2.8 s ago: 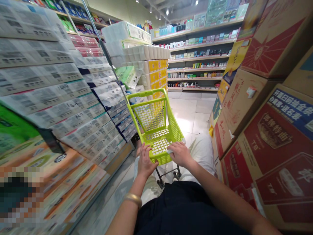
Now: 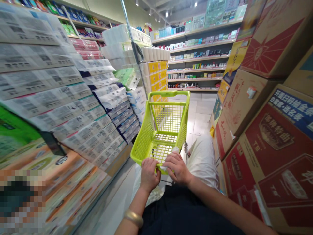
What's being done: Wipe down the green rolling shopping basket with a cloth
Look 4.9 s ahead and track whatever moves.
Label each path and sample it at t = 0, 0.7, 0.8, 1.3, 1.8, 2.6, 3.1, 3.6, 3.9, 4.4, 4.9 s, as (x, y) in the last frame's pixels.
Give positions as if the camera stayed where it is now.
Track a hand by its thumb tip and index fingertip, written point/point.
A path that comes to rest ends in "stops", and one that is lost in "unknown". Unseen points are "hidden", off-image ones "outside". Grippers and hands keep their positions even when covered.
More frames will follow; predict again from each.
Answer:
green rolling shopping basket: (162, 135) (161, 135) (161, 135) (161, 136) (160, 136) (161, 136) (159, 137) (157, 138) stops
small white cloth: (175, 151) (174, 143) (176, 137) (173, 146) (173, 150) (170, 152) (173, 150) (169, 151) (168, 147) (164, 158) (162, 165)
left hand: (158, 169)/(159, 167) (155, 170)/(157, 168) (156, 170)/(158, 167) (154, 171)/(156, 169) (154, 171)/(156, 169) (154, 171)/(157, 170) (152, 173)/(155, 172) (149, 171)/(151, 171) stops
right hand: (167, 169)/(162, 167) (167, 157)/(167, 159) (169, 145)/(169, 149) (165, 158)/(166, 161) (164, 167)/(162, 168) (167, 158)/(165, 160) (163, 167)/(162, 167) (159, 168)/(158, 169) (163, 151)/(164, 154) (161, 160)/(162, 161) (158, 165)/(160, 166)

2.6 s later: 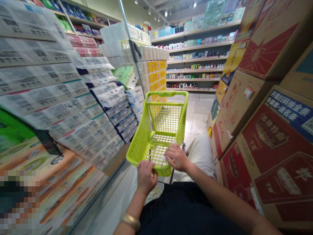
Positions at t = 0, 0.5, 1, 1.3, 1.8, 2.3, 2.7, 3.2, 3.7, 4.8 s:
green rolling shopping basket: (159, 136) (158, 137) (155, 137) stops
small white cloth: (169, 151) (172, 149) (168, 151) (166, 146) (162, 157) (161, 164) (168, 148) (170, 140) (172, 133) (169, 142)
left hand: (153, 171)/(155, 169) (151, 173)/(153, 171) (148, 171)/(149, 170) (147, 171)/(150, 170) (147, 171)/(149, 169) (147, 170)/(149, 169) (147, 170)/(149, 169) (147, 169)/(149, 169) (147, 169)/(150, 167) (149, 169)/(152, 168)
right hand: (165, 157)/(164, 159) (162, 166)/(161, 166) (158, 167)/(157, 168) (161, 150)/(162, 153) (160, 159)/(161, 160) (157, 164)/(159, 165) (157, 162)/(157, 163) (160, 152)/(160, 155) (163, 142)/(163, 144) (165, 141)/(167, 145)

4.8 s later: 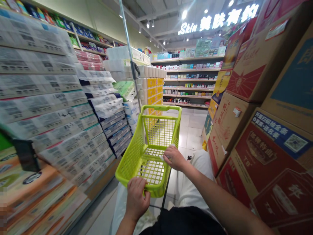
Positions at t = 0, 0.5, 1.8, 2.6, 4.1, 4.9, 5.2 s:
small white cloth: (167, 157) (167, 159) (170, 152) (167, 158) (166, 153) (172, 144) (172, 153)
left hand: (144, 190)/(148, 187) (143, 190)/(147, 187) (141, 191)/(144, 191) (141, 193)/(144, 194) (134, 185)/(135, 188) (162, 175)/(161, 179) (161, 180)/(161, 184)
right hand: (163, 155)/(165, 160) (162, 161)/(164, 165) (161, 164)/(163, 169) (159, 176)/(162, 178) (154, 167)/(157, 170) (165, 152)/(166, 156) (162, 162)/(162, 168)

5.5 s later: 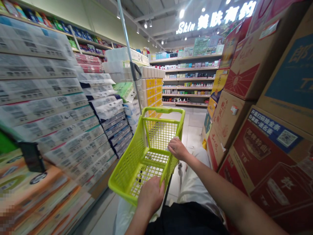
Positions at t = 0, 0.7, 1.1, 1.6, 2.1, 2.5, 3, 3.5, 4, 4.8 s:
small white cloth: (176, 139) (177, 139) (170, 154) (171, 157) (172, 156) (175, 143) (174, 142) (171, 148) (170, 152) (173, 145)
left hand: (162, 181)/(162, 185) (161, 183)/(161, 187) (159, 186)/(160, 190) (160, 185)/(160, 190) (160, 185)/(160, 189) (161, 185)/(161, 189) (160, 187)/(159, 190) stops
right hand: (167, 146)/(170, 152) (168, 144)/(170, 151) (162, 164)/(166, 170) (161, 168)/(162, 173) (163, 163)/(163, 168) (168, 148)/(168, 153) (168, 147)/(168, 153) (165, 157)/(164, 161) (165, 165)/(161, 169) (165, 154)/(166, 159)

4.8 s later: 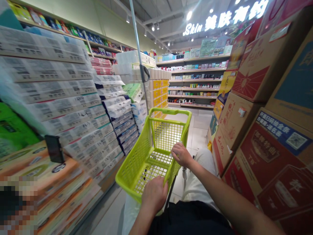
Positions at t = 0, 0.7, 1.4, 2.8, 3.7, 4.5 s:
small white cloth: (179, 144) (180, 146) (176, 158) (175, 154) (181, 144) (179, 151)
right hand: (171, 152)/(172, 157) (171, 155)/(170, 159) (167, 168)/(165, 172) (168, 161)/(171, 166) (171, 152)/(172, 158) (169, 159)/(169, 164)

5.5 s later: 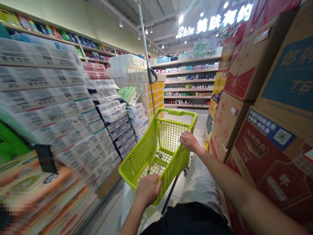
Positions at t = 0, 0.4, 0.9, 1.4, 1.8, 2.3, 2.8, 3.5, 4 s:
green rolling shopping basket: (160, 154) (156, 153) (153, 151) (143, 152) (146, 154) (144, 156) stops
small white cloth: (186, 134) (180, 136) (177, 138) (150, 151) (169, 143) (158, 154) (180, 139) stops
left hand: (160, 180)/(159, 184) (151, 177)/(149, 182) (137, 173)/(137, 174) (142, 165)/(138, 152) (146, 168)/(146, 155) (146, 170)/(145, 158) (145, 171)/(144, 160) stops
right hand: (179, 138)/(180, 142) (175, 138)/(175, 142) (166, 143)/(167, 145) (148, 157)/(147, 153) (172, 146)/(167, 143) (160, 159)/(155, 155) (182, 142)/(177, 138) stops

